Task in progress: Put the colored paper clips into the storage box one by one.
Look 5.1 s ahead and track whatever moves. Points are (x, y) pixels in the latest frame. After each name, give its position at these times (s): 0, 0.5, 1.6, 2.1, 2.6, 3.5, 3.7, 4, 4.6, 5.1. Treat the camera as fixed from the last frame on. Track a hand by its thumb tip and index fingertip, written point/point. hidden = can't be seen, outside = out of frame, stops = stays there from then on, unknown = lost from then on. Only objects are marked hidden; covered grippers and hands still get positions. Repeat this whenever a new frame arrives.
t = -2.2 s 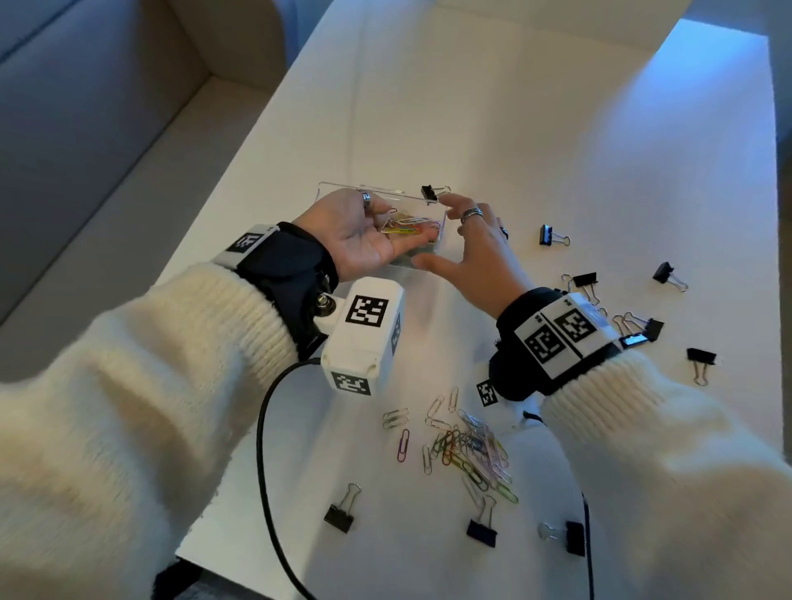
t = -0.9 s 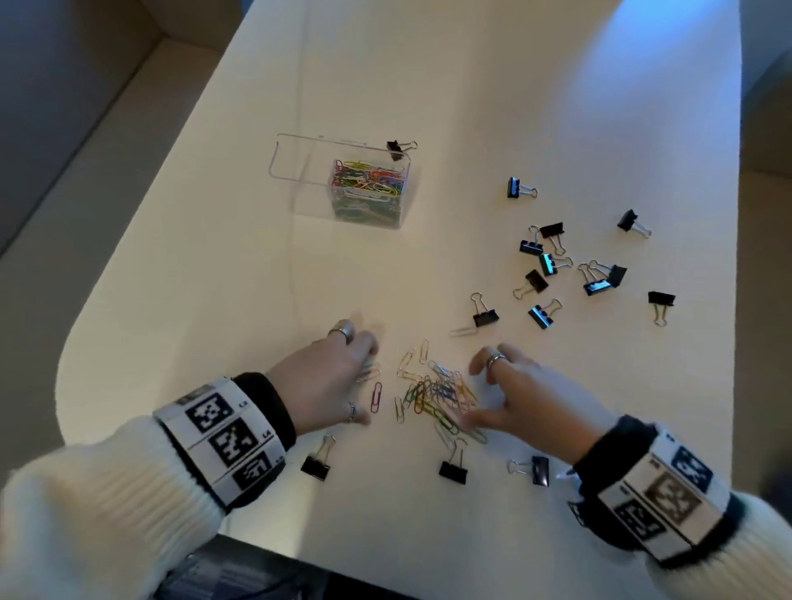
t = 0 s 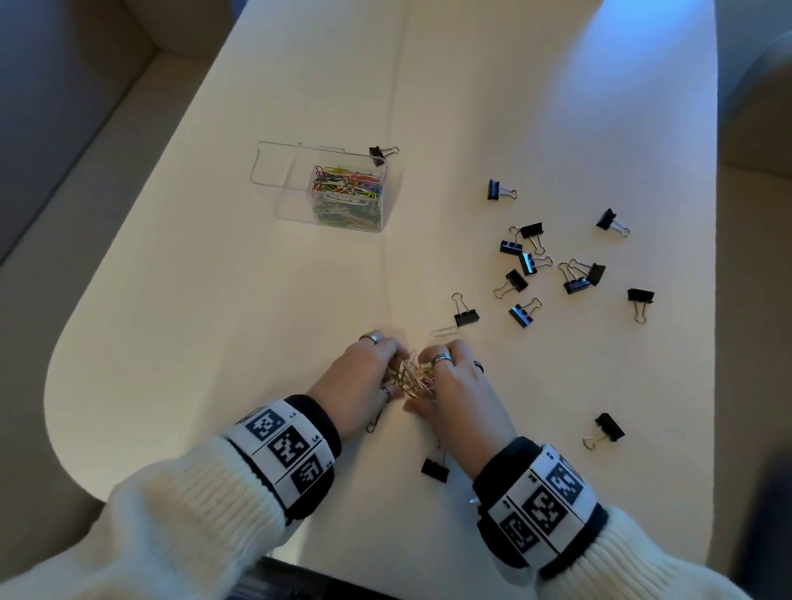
clear plastic storage box: (322, 187) (323, 185) (326, 224) (330, 216) stops
bunch of colored paper clips: (412, 377) (409, 358) (344, 217) (347, 207) (347, 207) hidden hidden hidden hidden hidden
left hand: (402, 388)/(410, 351) (330, 223)/(341, 182) (319, 255)/(318, 194) (320, 245)/(317, 188) (318, 230)/(311, 160) (436, 413)/(410, 363) (432, 427)/(417, 366) (424, 403)/(410, 351) (403, 386)/(410, 358) (347, 212)/(327, 139)
right hand: (402, 398)/(417, 349) (409, 359)/(407, 352) (353, 208)/(346, 197) (341, 275)/(342, 281) (443, 381)/(430, 368) (452, 339)/(437, 307) (462, 349)/(429, 328) (457, 377)/(449, 345) (413, 409)/(418, 362) (416, 377)/(414, 373)

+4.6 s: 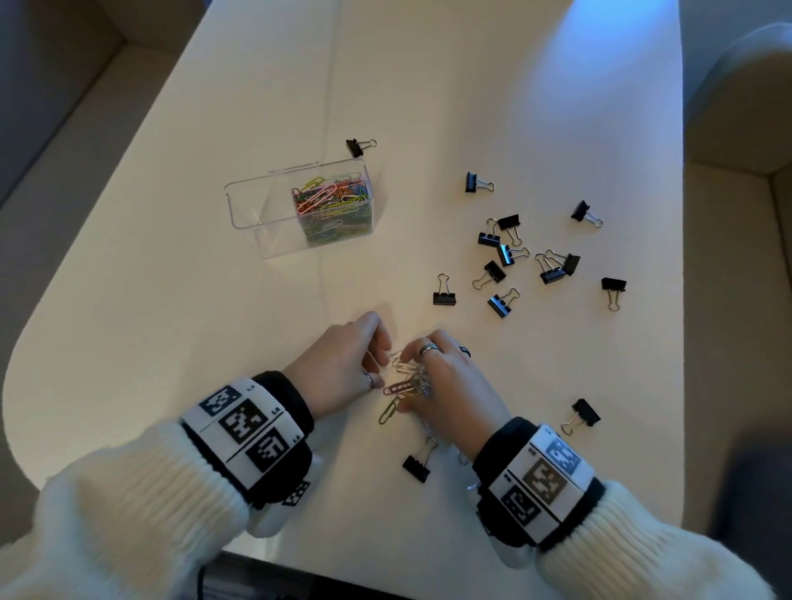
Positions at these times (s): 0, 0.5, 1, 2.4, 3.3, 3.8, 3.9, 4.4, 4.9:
clear plastic storage box: (303, 208) (303, 208) (307, 223) (301, 233) (301, 233) (301, 233) (301, 233) (311, 229) (309, 252)
bunch of colored paper clips: (407, 381) (396, 367) (382, 250) hidden hidden hidden hidden hidden hidden
bunch of colored paper clips: hidden hidden (414, 404) (414, 404) (409, 388) (401, 381) (396, 378) (392, 361) (324, 227)
left hand: (383, 379)/(390, 350) (323, 203)/(300, 128) (311, 242)/(308, 174) (366, 369)/(372, 313) (395, 403)/(399, 360) (383, 382)/(393, 355) (379, 351)/(384, 322) (325, 247)/(304, 174) (315, 278)/(319, 212)
right hand: (394, 402)/(399, 355) (397, 370)/(395, 366) (384, 247)/(384, 247) (434, 374)/(434, 360) (408, 421)/(415, 359) (394, 399)/(401, 361) (396, 389)/(395, 362) (400, 362)/(394, 361) (346, 230)/(332, 214)

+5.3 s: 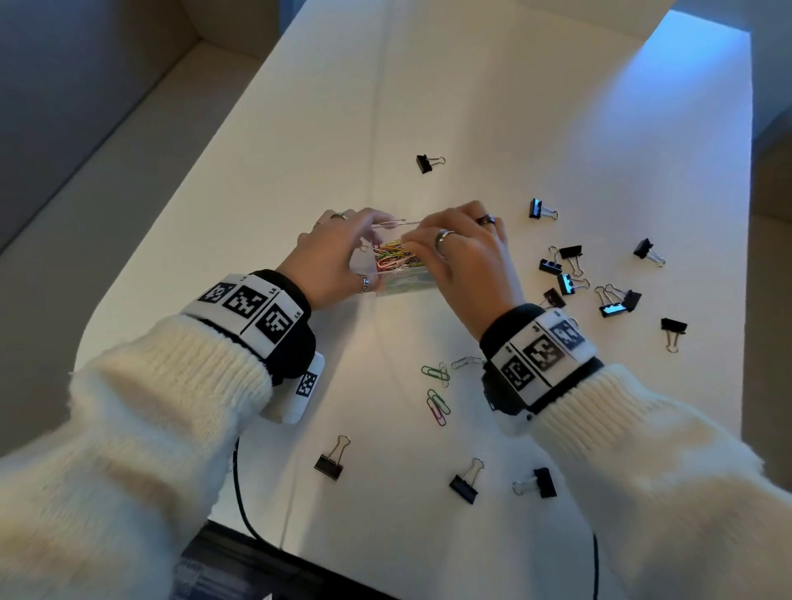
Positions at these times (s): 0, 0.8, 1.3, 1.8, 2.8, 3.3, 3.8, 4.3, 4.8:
small bunch of colored paper clips: (437, 392) (437, 392) (437, 392) (444, 389) (451, 393) (450, 392) (453, 332) (435, 316) (356, 322)
left hand: (386, 284)/(395, 223) (377, 286)/(381, 218) (447, 338)/(460, 294) (442, 392)/(449, 369) (455, 367)/(450, 366) (456, 381)/(447, 374) (449, 305)/(448, 314) (440, 284)/(480, 273) (369, 301)/(406, 301)
right hand: (411, 240)/(407, 250) (394, 278)/(392, 248) (477, 337)/(471, 322) (469, 368)/(471, 366) (462, 384)/(469, 362) (474, 380)/(475, 383) (480, 347)/(495, 361) (472, 261)/(452, 251) (457, 387)/(460, 375)

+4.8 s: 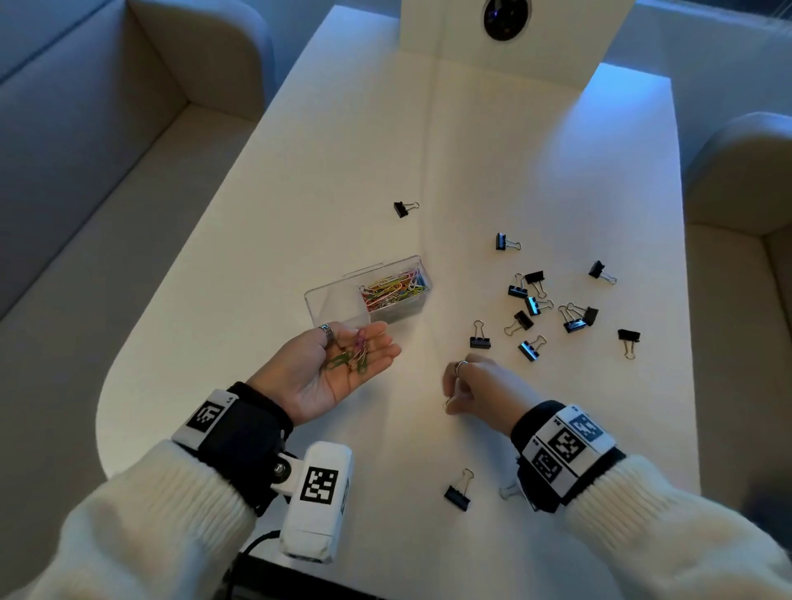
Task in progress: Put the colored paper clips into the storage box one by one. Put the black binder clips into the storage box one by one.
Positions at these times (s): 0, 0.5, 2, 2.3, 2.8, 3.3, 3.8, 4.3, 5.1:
small bunch of colored paper clips: (351, 355) (368, 361) hidden hidden hidden hidden hidden hidden hidden
left hand: (361, 336)/(391, 334) (380, 338)/(411, 335) (362, 317)/(371, 293) (369, 310)/(377, 287) (349, 207)/(362, 206) (391, 226)/(417, 223) (381, 231)/(389, 233) (394, 236)/(384, 216) (387, 237)/(383, 235)
right hand: (445, 405)/(446, 394) (382, 343)/(391, 346) (449, 245)/(431, 220) (434, 251)/(419, 242) (412, 262)/(414, 244) (412, 259)/(406, 253) (425, 259)/(427, 259) (447, 257)/(456, 259) (411, 272)/(416, 272)

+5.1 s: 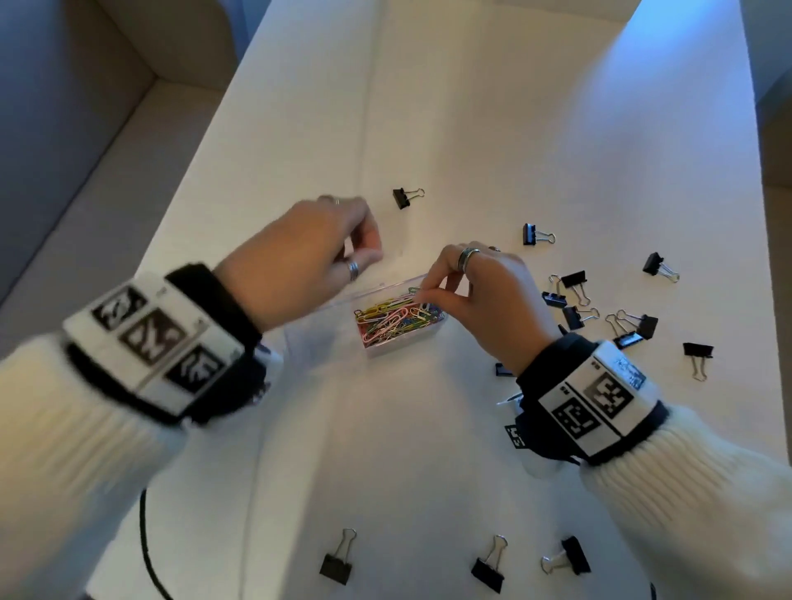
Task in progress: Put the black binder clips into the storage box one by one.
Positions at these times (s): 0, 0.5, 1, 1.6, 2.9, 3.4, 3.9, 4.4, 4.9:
black binder clip: (337, 565) (337, 565) (337, 565) hidden (359, 560) (510, 480) (526, 475) (516, 461) (465, 464)
black binder clip: (489, 572) (489, 572) (489, 572) (489, 572) (591, 537) (616, 493) (523, 450) (522, 448) (475, 455)
black binder clip: (572, 555) (572, 555) (572, 555) (572, 555) (563, 542) (563, 472) (542, 459) (535, 454) (480, 461)
black binder clip: (677, 508) (677, 508) (677, 508) (677, 508) (677, 508) (679, 513) (680, 517) (682, 521) (511, 466)
left hand: (381, 253)/(377, 251) (392, 330)/(374, 296) (365, 347)/(372, 270) (357, 571)/(369, 500) (349, 561)/(394, 535) (496, 426)/(545, 449) (544, 422)/(583, 452) (532, 428)/(576, 433) (468, 425)/(520, 440)
right hand: (417, 295)/(423, 295) (433, 282)/(429, 272) (426, 294)/(441, 295) (484, 578)/(448, 540) (565, 567)/(564, 541) (565, 514)/(572, 479) (645, 471)/(644, 430) (667, 529)/(670, 513) (499, 482)/(502, 463)

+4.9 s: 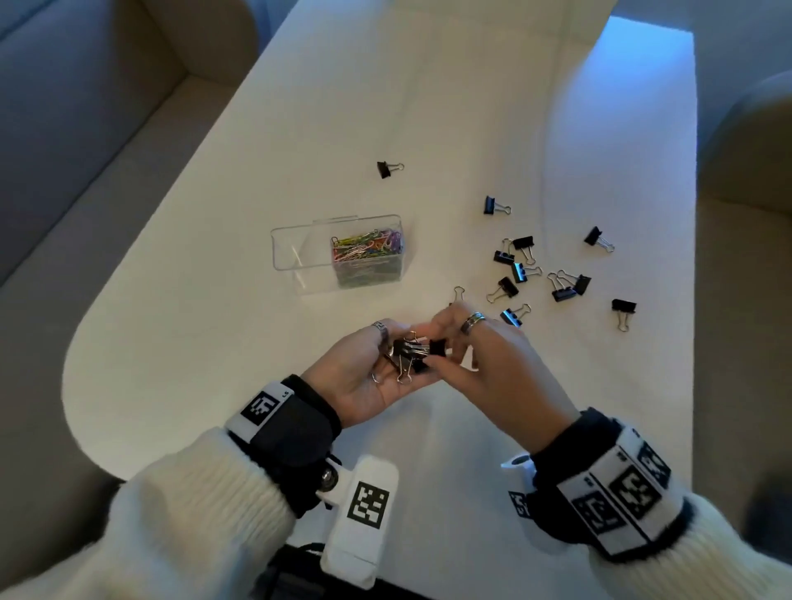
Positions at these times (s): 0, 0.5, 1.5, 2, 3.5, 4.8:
black binder clip: (401, 351) (283, 281) hidden hidden hidden hidden
black binder clip: (411, 348) (293, 265) hidden hidden hidden hidden
black binder clip: (420, 364) (315, 282) hidden hidden hidden hidden
black binder clip: (434, 348) (295, 275) hidden hidden hidden hidden
black binder clip: (458, 298) (458, 298) (458, 298) (458, 298) hidden (468, 260)
left hand: (410, 329)/(446, 334) (293, 259)/(319, 244) (288, 205)/(308, 185) (380, 117)/(385, 136) (510, 279)/(506, 259) (485, 222)/(508, 232)
right hand: (426, 362)/(427, 344) (361, 262)/(371, 194) (376, 237)/(386, 193) (486, 212)/(494, 184) (507, 241)/(533, 238) (482, 240)/(492, 224)

